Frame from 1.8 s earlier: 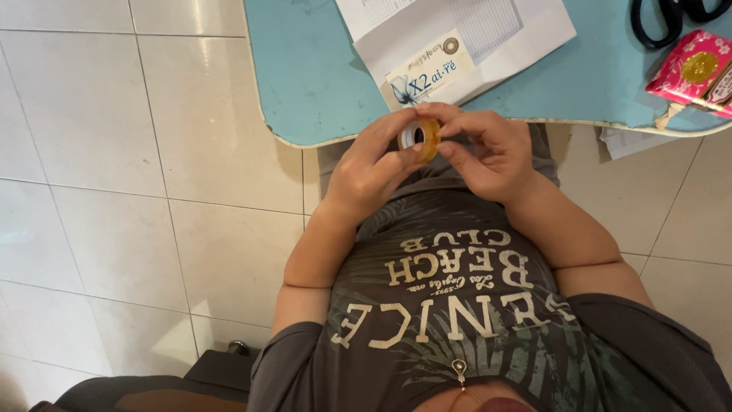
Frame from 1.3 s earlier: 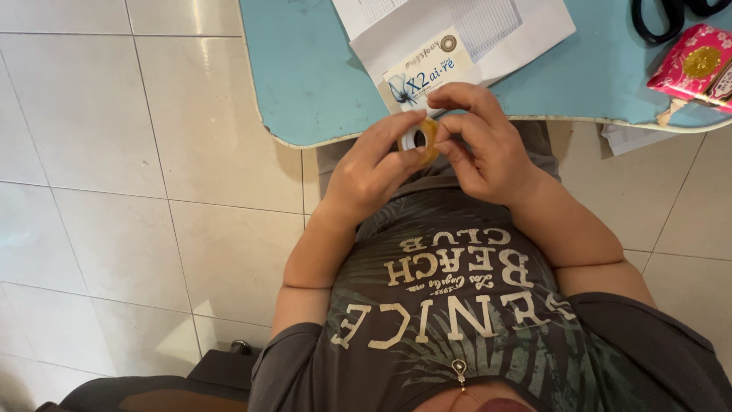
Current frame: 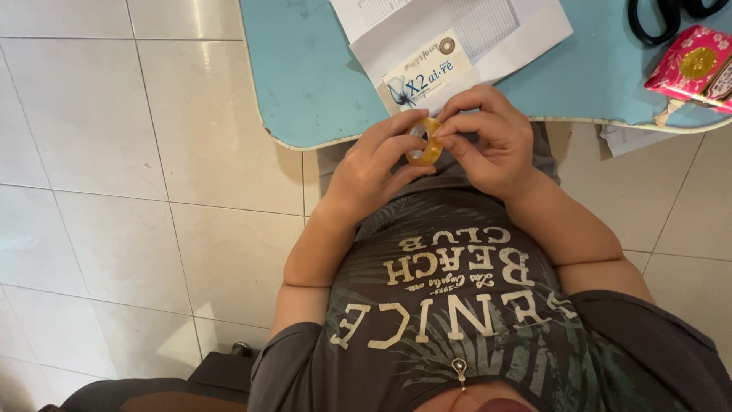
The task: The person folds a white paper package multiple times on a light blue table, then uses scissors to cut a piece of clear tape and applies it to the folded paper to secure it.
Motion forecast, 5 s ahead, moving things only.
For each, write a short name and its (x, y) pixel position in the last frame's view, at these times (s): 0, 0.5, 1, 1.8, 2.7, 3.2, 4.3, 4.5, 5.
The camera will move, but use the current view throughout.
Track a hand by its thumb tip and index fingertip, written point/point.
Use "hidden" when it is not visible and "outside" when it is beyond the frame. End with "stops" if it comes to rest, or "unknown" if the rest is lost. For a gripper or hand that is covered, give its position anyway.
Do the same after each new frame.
yellowish roll of clear tape: (423, 142) (418, 158) (416, 159) (415, 155) (387, 152) (388, 149) (409, 146) stops
black-handled scissors: (672, 14) (672, 14) (672, 14) (672, 14) outside (694, 60) (609, 153) (590, 156) (572, 147)
left hand: (432, 172)/(417, 141) (437, 180)/(420, 132) (437, 175)/(430, 130) (432, 165)/(428, 119) (430, 151)/(419, 103) (431, 149)/(421, 100) (449, 145)/(443, 88) stops
right hand: (437, 137)/(442, 130) (436, 142)/(442, 139) (442, 128)/(448, 126) (581, 59)/(598, 23) (664, 8)/outside (682, 84)/(704, 30) (626, 193)/(597, 133) (611, 190)/(585, 128) (603, 183)/(582, 130)

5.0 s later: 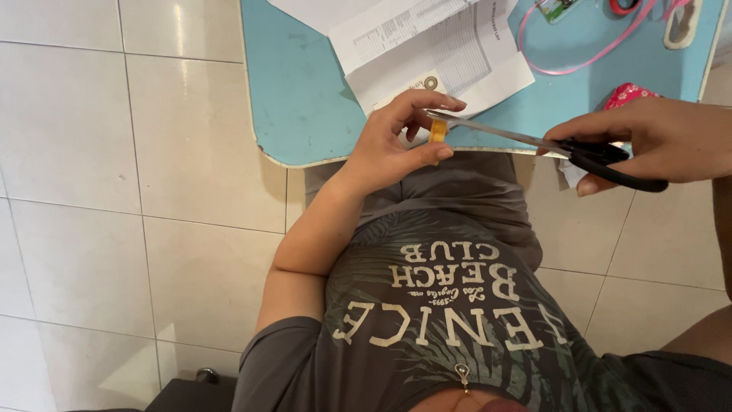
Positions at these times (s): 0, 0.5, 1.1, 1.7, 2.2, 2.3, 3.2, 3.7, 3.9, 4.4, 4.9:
yellowish roll of clear tape: (437, 133) (429, 140) (331, 107) (321, 103) (303, 95) stops
black-handled scissors: (560, 148) (556, 150) (619, 48) (591, 37) (595, 31) stops
creased white wrapping paper: (433, 51) (433, 51) (433, 51) (433, 51) (438, 60) (436, 60) (440, 64) (420, 68) (416, 68) (415, 65) (409, 64)
piece of clear tape: hidden hidden hidden hidden hidden hidden hidden (408, 31) (409, 41) (405, 39) (407, 50)
left hand: (450, 153)/(448, 104) (443, 162)/(438, 94) (359, 117)/(319, 57) (351, 99)/(311, 48) (379, 98)/(322, 17) (377, 89)/(308, 15) (402, 96)/(372, 27) (394, 89)/(389, 28) (398, 86)/(400, 41) (394, 85)/(394, 41) (388, 87)/(392, 49)
right hand: (575, 196)/(555, 153) (590, 201)/(565, 149) (599, 84)/(647, 50) (582, 71)/(623, 26) (498, 25)/(513, 10) (505, 29)/(527, 4) (492, 25)/(528, 1) (425, 29)/(419, 14) (415, 38)/(409, 21) (417, 33)/(421, 31) (418, 50)/(422, 43)

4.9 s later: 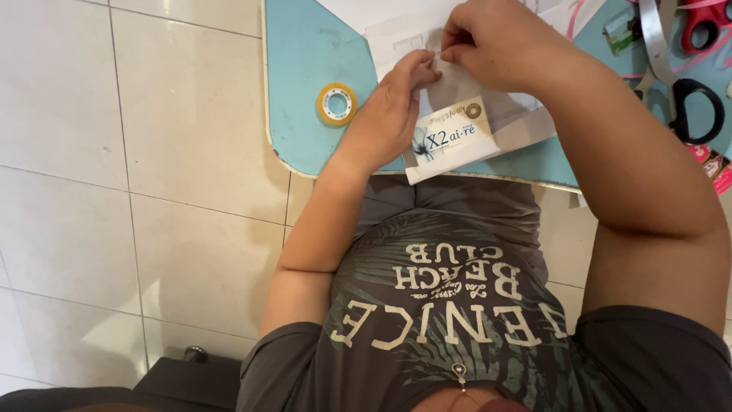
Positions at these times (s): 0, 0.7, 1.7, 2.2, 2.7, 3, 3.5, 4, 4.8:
creased white wrapping paper: (460, 89) (458, 90) (469, 75) (471, 102) (491, 123) (489, 122) (495, 114) (498, 107) (503, 103)
left hand: (414, 94)/(425, 55) (411, 91)/(428, 51) (414, 85)/(428, 41) (429, 172)/(430, 141) (408, 158)/(385, 143) (411, 159)/(389, 122) (405, 145)/(434, 101) (417, 150)/(422, 86) (419, 150)/(415, 85)
right hand: (448, 55)/(452, 47) (443, 50)/(446, 43) (445, 18)/outside (465, 71)/(470, 49) (479, 130)/(477, 143) (468, 143)/(471, 147) (444, 166)/(465, 150) (480, 136)/(460, 90) (475, 89)/(473, 83)

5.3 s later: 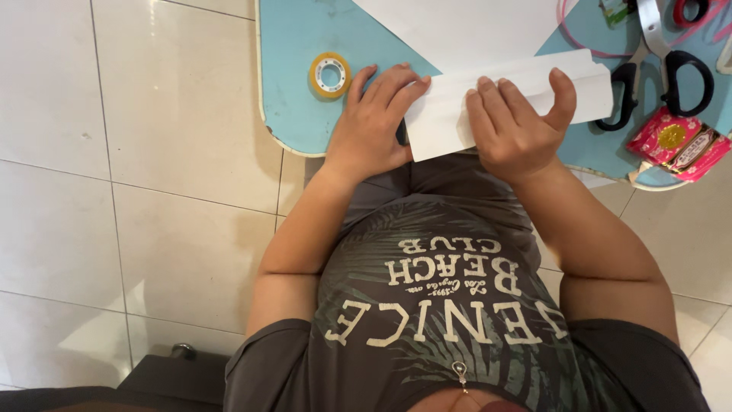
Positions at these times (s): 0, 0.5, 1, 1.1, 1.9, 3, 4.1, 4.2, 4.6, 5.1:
creased white wrapping paper: (506, 103) (509, 109) (507, 113) (506, 114) (504, 118) (507, 119) (512, 113) stops
left hand: (426, 137)/(425, 80) (435, 137)/(425, 81) (429, 129)/(427, 79) (411, 120)/(440, 81) (416, 128)/(453, 101) (414, 152)/(453, 116) (439, 151)/(445, 123) (438, 150)/(449, 123) (440, 135)/(467, 120) (436, 131)/(469, 120)
right hand: (482, 93)/(481, 90) (486, 94)/(480, 92) (480, 99)/(479, 98) (480, 98)/(480, 97) (477, 127)/(476, 108) (467, 151)/(463, 129) (481, 148)/(478, 111) (494, 151)/(494, 113) (491, 152)/(497, 121) (505, 145)/(506, 139)

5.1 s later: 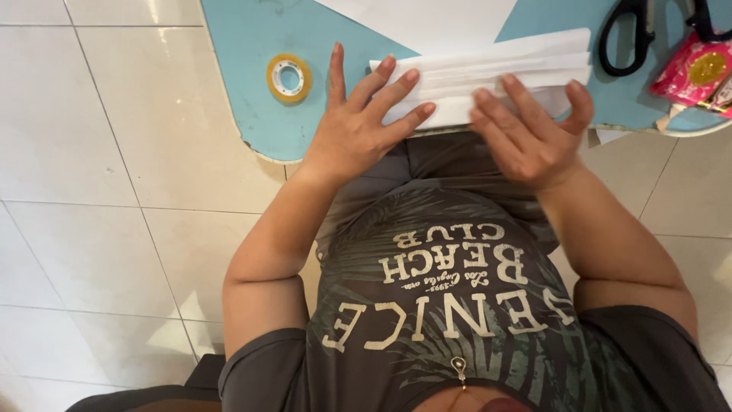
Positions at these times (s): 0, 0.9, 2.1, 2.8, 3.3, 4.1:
right hand: (481, 122)/(483, 114) (527, 120)/(541, 100) (501, 118)/(493, 86) (503, 135)/(515, 108) (494, 116)/(490, 84) (534, 130)/(530, 111)

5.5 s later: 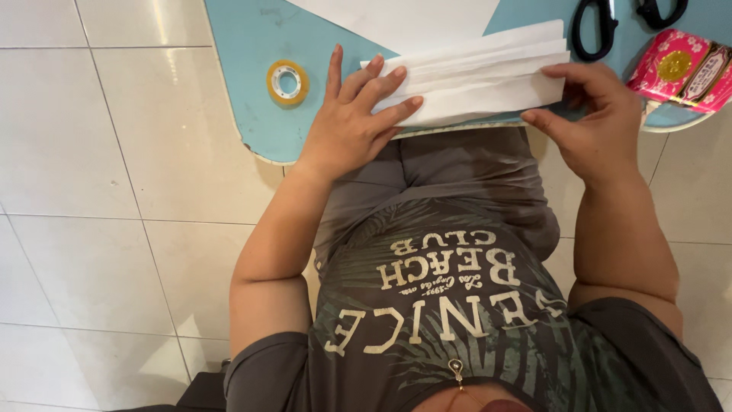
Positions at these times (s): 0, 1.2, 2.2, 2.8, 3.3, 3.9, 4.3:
left hand: (395, 126)/(421, 100) (397, 128)/(419, 104) (393, 125)/(418, 101) (402, 127)/(415, 89) (407, 128)/(406, 65) (407, 125)/(395, 63) (405, 125)/(398, 68)
right hand: (529, 116)/(552, 78) (526, 113)/(535, 97) (450, 126)/(450, 91) (440, 114)/(436, 104) (439, 123)/(432, 65) (436, 121)/(441, 79) (431, 122)/(435, 64)

